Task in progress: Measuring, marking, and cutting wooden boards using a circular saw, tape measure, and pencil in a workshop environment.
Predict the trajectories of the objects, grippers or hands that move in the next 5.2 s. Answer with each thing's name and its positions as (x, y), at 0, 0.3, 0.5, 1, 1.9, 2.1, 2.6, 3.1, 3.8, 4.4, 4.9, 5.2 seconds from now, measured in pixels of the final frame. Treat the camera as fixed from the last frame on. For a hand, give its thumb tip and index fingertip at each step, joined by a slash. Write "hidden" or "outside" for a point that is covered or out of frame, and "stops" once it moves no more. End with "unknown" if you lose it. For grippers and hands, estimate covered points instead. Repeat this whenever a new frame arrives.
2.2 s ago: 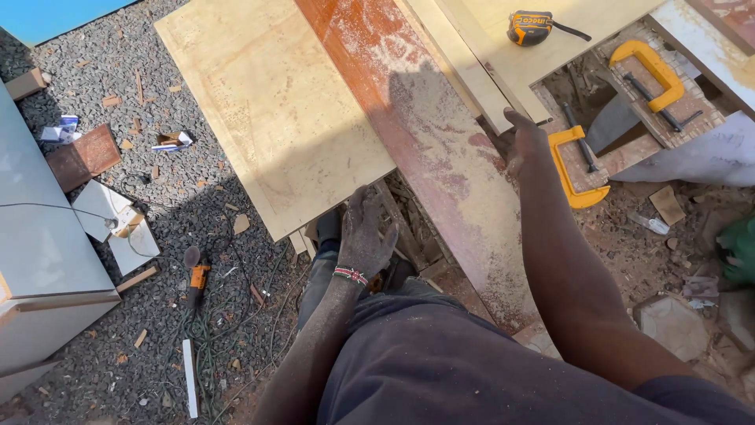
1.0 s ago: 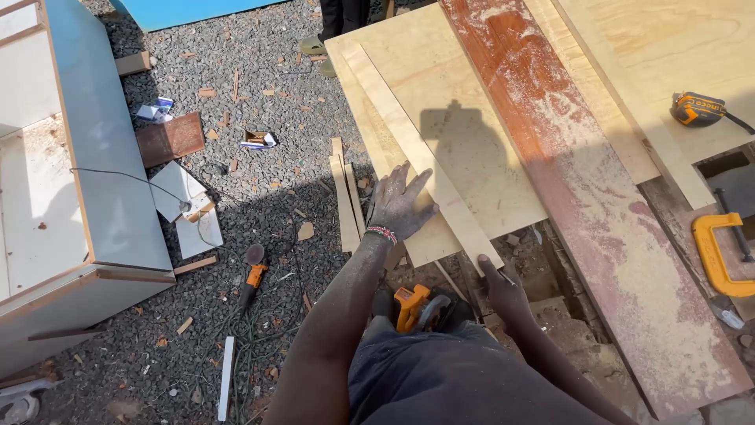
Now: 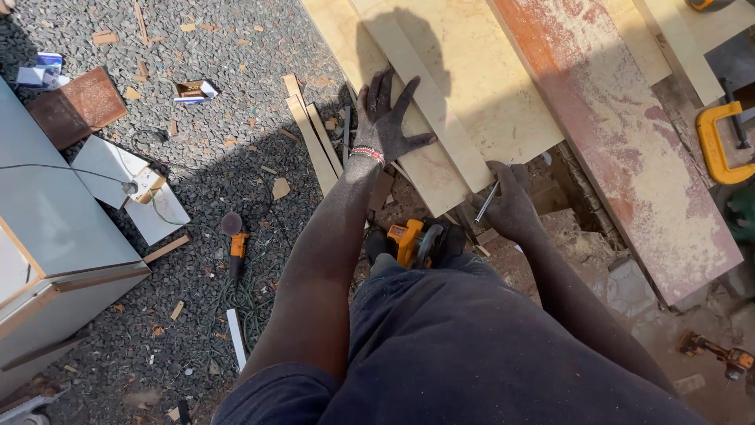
narrow pale wooden strip: (415, 78) (428, 100) (428, 102) (426, 105) (393, 57) (391, 57) (393, 59) (414, 94) (421, 97) (420, 96) (417, 98) (421, 83)
silver pen: (487, 202) (492, 209) (489, 209) (489, 211) (486, 214) (485, 214) (485, 213) (484, 211) (488, 211) (488, 211) (487, 211) (522, 205)
right hand: (468, 198)/(489, 168) (473, 206)/(487, 174) (470, 205)/(485, 175) (469, 205)/(485, 174) (465, 211)/(484, 176) (466, 209)/(485, 175) (465, 209)/(484, 177) (466, 206)/(478, 175) (476, 207)/(482, 174) (475, 207)/(481, 175) (472, 206)/(479, 176) (508, 187)/(514, 161)

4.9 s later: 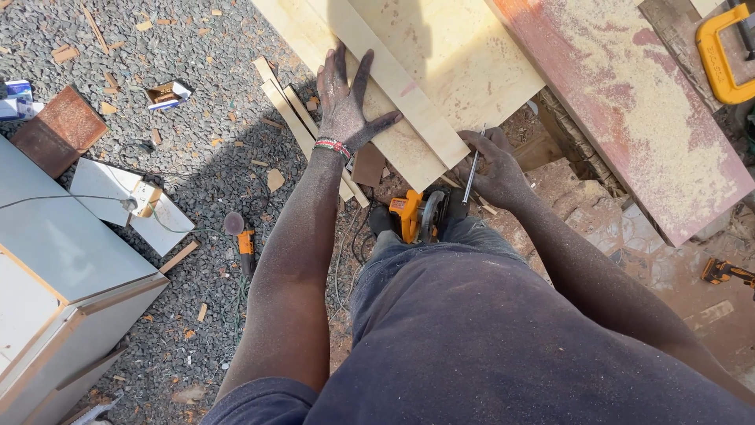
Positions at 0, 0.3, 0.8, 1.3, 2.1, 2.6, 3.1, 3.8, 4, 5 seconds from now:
yellow C-clamp: (718, 57) (718, 57) (726, 34) outside (538, 155) (513, 158) (506, 156) (498, 147) (511, 152) (498, 148)
silver pen: (472, 172) (506, 161) (711, 56) (663, 93) (568, 165) (554, 175) (533, 170) (523, 167) (527, 168) (518, 165)
left hand: (403, 114)/(371, 52) (404, 114)/(369, 46) (386, 125)/(341, 106) (389, 125)/(389, 137) (553, 162)/(564, 93) (536, 161)/(522, 106) (533, 109)/(550, 46) (522, 93)/(485, 67) (551, 117)/(522, 119) (521, 117)/(491, 114)
right hand: (455, 169)/(458, 136) (488, 145)/(492, 114) (704, 52)/(731, 41) outside (519, 160)/(522, 151) (509, 165)/(517, 165) (486, 163)/(497, 154) (477, 159)/(491, 144) (477, 151)/(489, 131) (478, 159)/(487, 143)

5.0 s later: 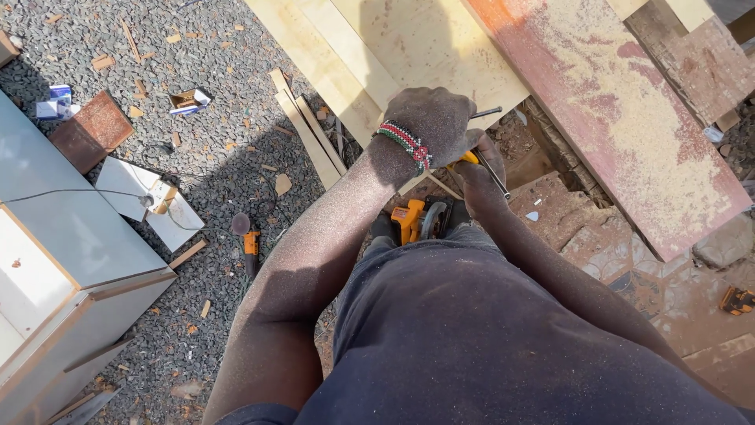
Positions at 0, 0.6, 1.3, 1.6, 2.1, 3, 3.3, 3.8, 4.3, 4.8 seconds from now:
yellow C-clamp: (470, 155) (449, 137) (455, 151) (452, 155) (445, 156) stops
orange circular saw: (418, 221) (418, 221) (418, 221) (418, 221) (418, 221) (418, 221) (418, 221) (429, 222) (448, 250) (475, 317)
silver pen: (491, 172) (494, 174) (506, 175) (504, 189) (363, 129) (429, 250) (393, 282) (361, 311) (338, 308) (321, 240)
left hand: (482, 123)/(457, 121) (467, 157)/(459, 157) (400, 96)/(432, 95) (461, 78)/(488, 98) (255, 176)/(270, 172) (376, 226)/(379, 221) (412, 245)/(418, 254) (361, 300)/(366, 303) (338, 296)/(351, 306) (328, 223)/(337, 223)
right hand: (452, 165)/(460, 150) (454, 159)/(462, 156) (451, 178)/(458, 158) (467, 178)/(466, 163) (343, 122)/(343, 113) (412, 242)/(404, 234) (405, 272)/(400, 270) (397, 233)/(411, 233) (429, 259)/(434, 256) (458, 343)/(461, 323)

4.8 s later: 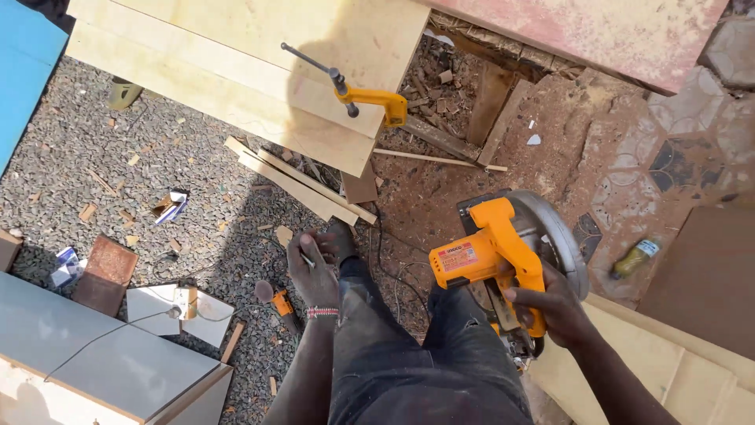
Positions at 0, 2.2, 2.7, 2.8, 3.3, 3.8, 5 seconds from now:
orange circular saw: (510, 257) (380, 198) (371, 196) (367, 189) (349, 177) (318, 162) (266, 139)
silver pen: (307, 259) hidden hidden hidden (280, 30) (279, 25) (266, 6)
right hand: (506, 295)/(501, 272) (391, 301)/(395, 283) (383, 291)/(390, 277) (378, 285)/(384, 273) (356, 273)/(357, 256) (328, 258)/(333, 242) (279, 231)/(276, 207)

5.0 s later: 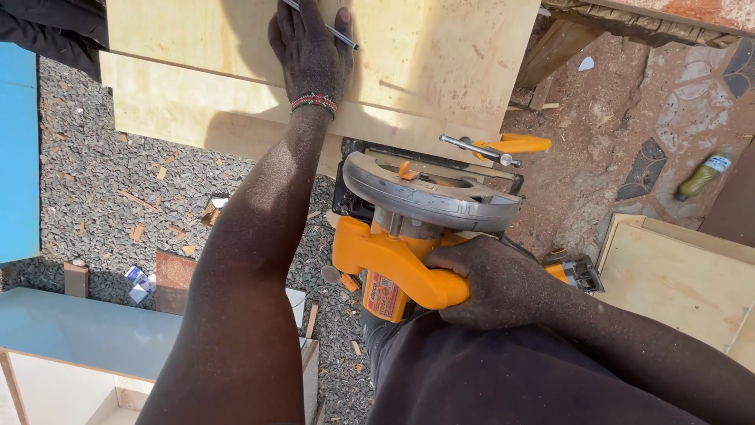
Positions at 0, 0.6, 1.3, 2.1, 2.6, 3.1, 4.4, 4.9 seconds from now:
orange circular saw: (415, 229) (401, 229) (362, 221) (363, 210) (222, 188) (181, 180) (93, 155) (85, 155)
silver pen: (323, 24) (151, 20) (143, 3) (161, 0) (162, 1) outside (196, 9) (192, 10)
left hand: (343, 11)/outside (162, 1)/outside (171, 2)/outside outside (186, 2)/outside (197, 7)/outside (218, 28)/outside (208, 29)/outside
right hand: (442, 313)/(423, 281) (422, 313)/(421, 278) (380, 295)/(385, 275) (399, 282)/(389, 259) (225, 260)/(251, 245) (185, 247)/(195, 233) (79, 221)/(91, 222) (75, 219)/(92, 214)

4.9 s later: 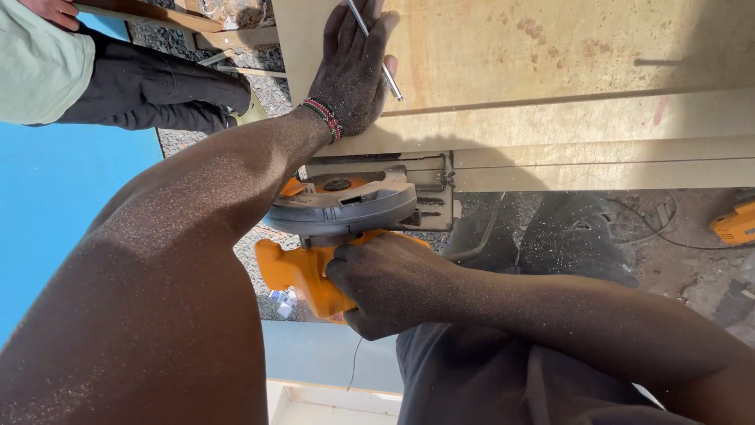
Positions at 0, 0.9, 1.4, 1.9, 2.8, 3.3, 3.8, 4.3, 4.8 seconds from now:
orange circular saw: (336, 236) (331, 231) (318, 231) (309, 233) (354, 264) (554, 261) outside outside outside
silver pen: (373, 47) (368, 45) (365, 46) (366, 47) (370, 42) (365, 59) (512, 287) (675, 216) outside
left hand: (385, 62)/(396, 19) (381, 60)/(394, 21) (379, 61)/(392, 21) (382, 60)/(391, 23) (387, 63)/(395, 20) (358, 44)/(345, 10) (512, 282)/(504, 278) (720, 192)/(697, 197) outside
right hand: (354, 304)/(358, 293) (345, 305)/(344, 292) (329, 304)/(332, 290) (317, 300)/(316, 290) (345, 336)/(356, 328) (537, 306)/(534, 283) outside/(748, 225) outside outside

